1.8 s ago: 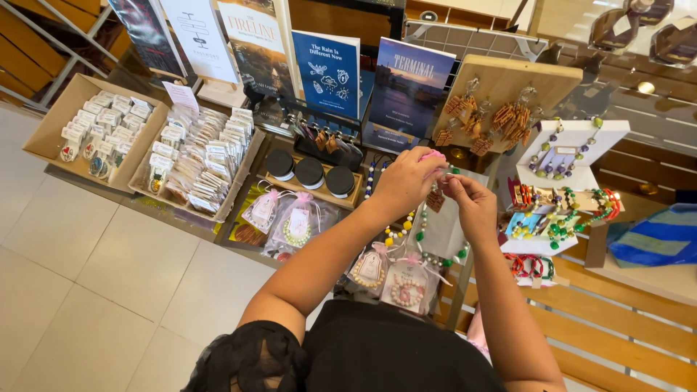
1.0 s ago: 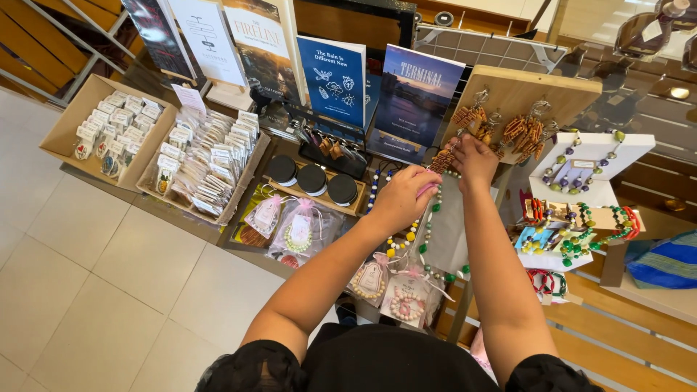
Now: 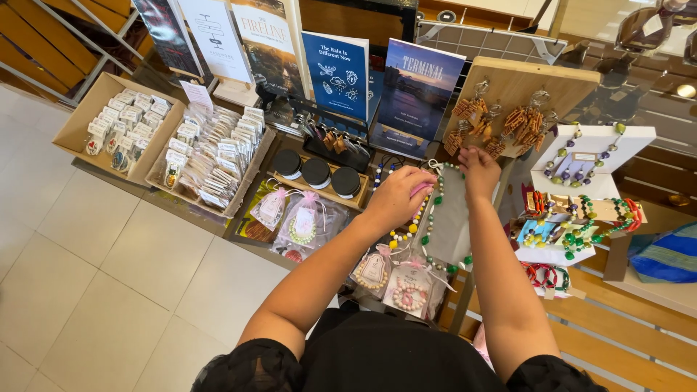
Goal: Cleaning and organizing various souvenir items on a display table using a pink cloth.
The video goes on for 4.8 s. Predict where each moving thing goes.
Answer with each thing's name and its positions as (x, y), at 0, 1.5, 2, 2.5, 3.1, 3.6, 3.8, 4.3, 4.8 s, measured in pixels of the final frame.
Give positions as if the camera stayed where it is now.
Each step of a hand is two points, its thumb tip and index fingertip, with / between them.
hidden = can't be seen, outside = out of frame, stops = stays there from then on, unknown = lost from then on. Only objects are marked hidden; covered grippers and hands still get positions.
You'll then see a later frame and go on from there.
pink cloth: (420, 188) (381, 292) (390, 306) (442, 245) (462, 237) (456, 181) (459, 182) (490, 168) (500, 215)
left hand: (430, 189)/(433, 181) (369, 306)/(377, 281) (376, 323)/(388, 293) (437, 252)/(428, 219) (458, 248)/(463, 233) (457, 189)/(455, 174) (463, 188)/(458, 173) (486, 176)/(490, 159) (491, 220)/(505, 206)
right hand: (473, 148)/(468, 146) (387, 308)/(387, 293) (400, 321)/(402, 302) (484, 290)/(473, 278) (470, 250)/(463, 236) (471, 250)/(464, 236) stops

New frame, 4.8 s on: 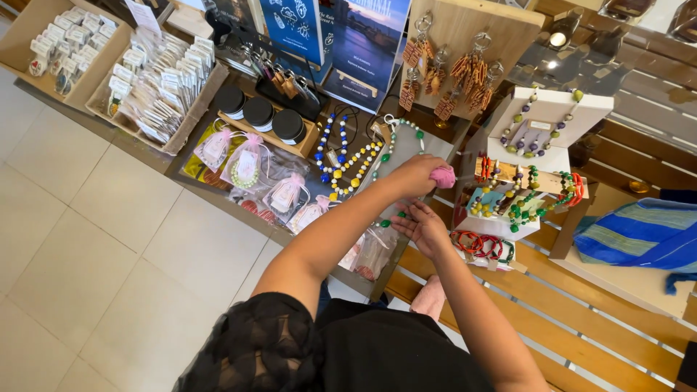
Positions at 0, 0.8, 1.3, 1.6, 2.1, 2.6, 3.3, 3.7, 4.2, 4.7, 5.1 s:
pink cloth: (442, 176) (402, 222) (355, 289) (306, 291) (277, 286) (330, 249) (359, 237) (335, 245) (276, 204) (265, 204) (259, 212)
sheer pouch with pink bead bracelet: (353, 255) (353, 255) (353, 255) (353, 255) (329, 253) (384, 263) (390, 262) (352, 263) (334, 254) (282, 240) (277, 247)
left hand: (432, 181)/(448, 168) (390, 236)/(398, 219) (343, 297)/(356, 280) (297, 296)/(306, 278) (271, 291)/(279, 274) (327, 257)/(328, 238) (349, 247)/(357, 229) (332, 251)/(340, 234) (267, 210)/(279, 195) (256, 209)/(269, 195) (250, 219)/(261, 207)
right hand: (414, 206)/(407, 199) (425, 211)/(417, 211) (384, 250)/(385, 243) (364, 254)/(379, 241) (354, 246)/(365, 247) (414, 256)/(409, 250) (420, 247)/(412, 246) (385, 247)/(378, 243) (370, 250)/(387, 240) (309, 239)/(331, 224) (318, 227)/(342, 215)

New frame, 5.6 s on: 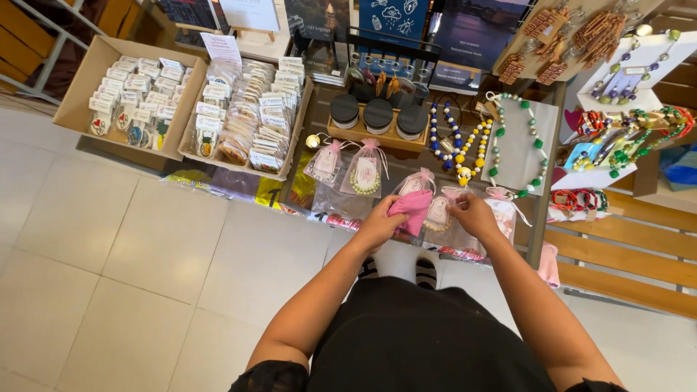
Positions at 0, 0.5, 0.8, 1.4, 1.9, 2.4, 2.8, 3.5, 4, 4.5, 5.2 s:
pink cloth: (412, 209) (440, 221) (438, 186) (436, 174) (440, 181) (437, 213) (415, 225) (392, 206) (385, 207) (395, 205) (425, 181)
sheer pouch with cream bead bracelet: (439, 211) (485, 203) (492, 214) (468, 213) (472, 211) (476, 204) (453, 205) (432, 217) stops
small sheer pink bracelet pouch: (415, 184) (415, 184) (415, 184) (415, 184) (415, 184) (415, 184) (415, 184) (415, 184) (415, 184) (408, 179) (411, 167)
left hand: (409, 215)/(409, 203) (435, 229)/(436, 211) (441, 195)/(435, 182) (433, 182)/(432, 166) (436, 190)/(438, 174) (432, 221)/(440, 204) (407, 235)/(416, 222) (382, 216)/(389, 194) (376, 216)/(383, 196) (385, 219)/(393, 201) (419, 188)/(418, 171)
right hand: (448, 208)/(458, 203) (507, 198)/(498, 195) (516, 208)/(503, 204) (490, 204)/(477, 204) (493, 201)/(481, 196) (498, 195)/(484, 192) (470, 193)/(467, 189) (420, 191)/(429, 175) (418, 196)/(425, 186) (420, 195)/(426, 199) (447, 176)/(430, 176)

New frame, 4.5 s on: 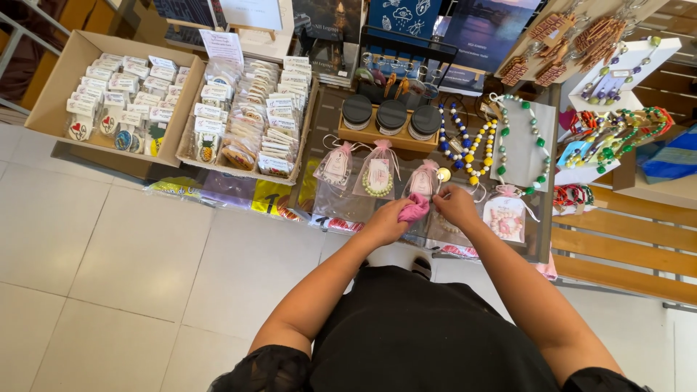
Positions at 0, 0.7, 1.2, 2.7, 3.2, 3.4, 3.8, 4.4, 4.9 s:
pink cloth: (415, 208) (450, 184) (492, 174) (467, 140) (479, 112) (489, 41) outside (512, 33) (507, 21)
small sheer pink bracelet pouch: (423, 181) (436, 170) hidden (434, 181) stops
left hand: (406, 222)/(413, 204) (448, 191)/(444, 173) (475, 169)/(480, 153) (466, 143)/(465, 130) (479, 120)/(475, 109) (493, 47)/(486, 39) (505, 5)/outside (500, 47)/(503, 26) (503, 42)/(505, 18)
right hand: (434, 197)/(440, 200) (472, 179)/(453, 179) (502, 167)/(489, 163) (499, 127)/(490, 127) (507, 80)/(501, 74) (503, 69)/(504, 61) (496, 60)/(505, 51) (491, 64)/(492, 47) (494, 64)/(495, 48)

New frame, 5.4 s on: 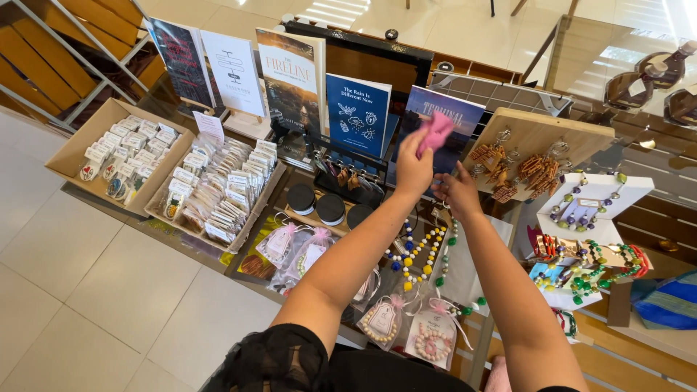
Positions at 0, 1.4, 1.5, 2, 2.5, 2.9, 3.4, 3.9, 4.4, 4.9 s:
pink cloth: (436, 132) (360, 219) (343, 212) (321, 252) (296, 294) (276, 331) (231, 238) (325, 250) (322, 244) (331, 249)
purple Terminal book: (436, 140) (447, 219) (442, 230) (319, 262) (266, 271) (255, 265) (311, 250) (324, 263) (338, 266) (345, 293)
left hand: (426, 146)/(424, 127) (348, 227)/(356, 209) (330, 221)/(337, 204) (319, 248)/(330, 252) (306, 273)/(318, 295) (304, 289)/(314, 302) (210, 235)/(238, 221) (323, 264)/(337, 255) (316, 259)/(322, 232) (321, 261)/(330, 234)
right hand: (445, 174)/(458, 161) (462, 263)/(460, 266) (460, 276)/(459, 278) (374, 295)/(371, 300) (347, 304)/(343, 307) (342, 298)/(335, 303) (373, 286)/(371, 293) (382, 288)/(378, 296) (384, 299)/(382, 299) (384, 299)/(384, 278)

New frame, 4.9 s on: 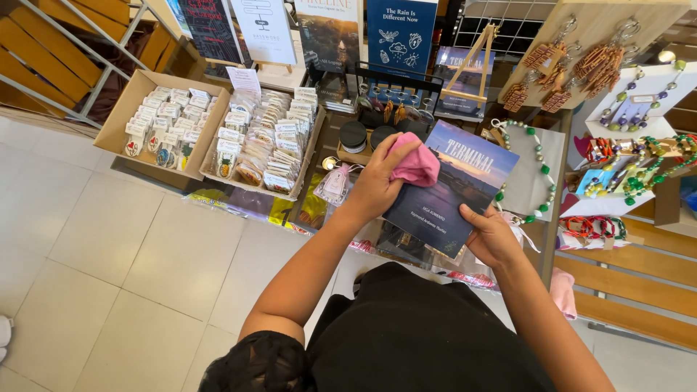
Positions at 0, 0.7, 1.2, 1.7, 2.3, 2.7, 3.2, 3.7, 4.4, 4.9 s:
pink cloth: (415, 161) (454, 180) (471, 195) (476, 185) (453, 172) (446, 220) (430, 183) (429, 192) (394, 148) (407, 219)
purple Terminal book: (451, 188) (466, 195) (454, 198) (448, 202) (448, 195) (474, 172) (478, 176) (474, 179) (438, 198) (450, 178)
left hand: (403, 176)/(416, 144) (451, 198)/(458, 165) (465, 202)/(479, 176) (465, 202)/(480, 173) (445, 188)/(448, 158) (433, 229)/(445, 204) (420, 193)/(426, 165) (433, 181)/(445, 180) (396, 151)/(404, 137) (414, 221)/(426, 210)
right hand: (464, 207)/(458, 191) (476, 213)/(468, 199) (464, 220)/(456, 202) (460, 223)/(461, 201) (470, 211)/(466, 193) (498, 187)/(494, 171) (501, 195)/(498, 182) (496, 199)/(486, 189) (463, 208)/(453, 202) (466, 194)/(452, 187)

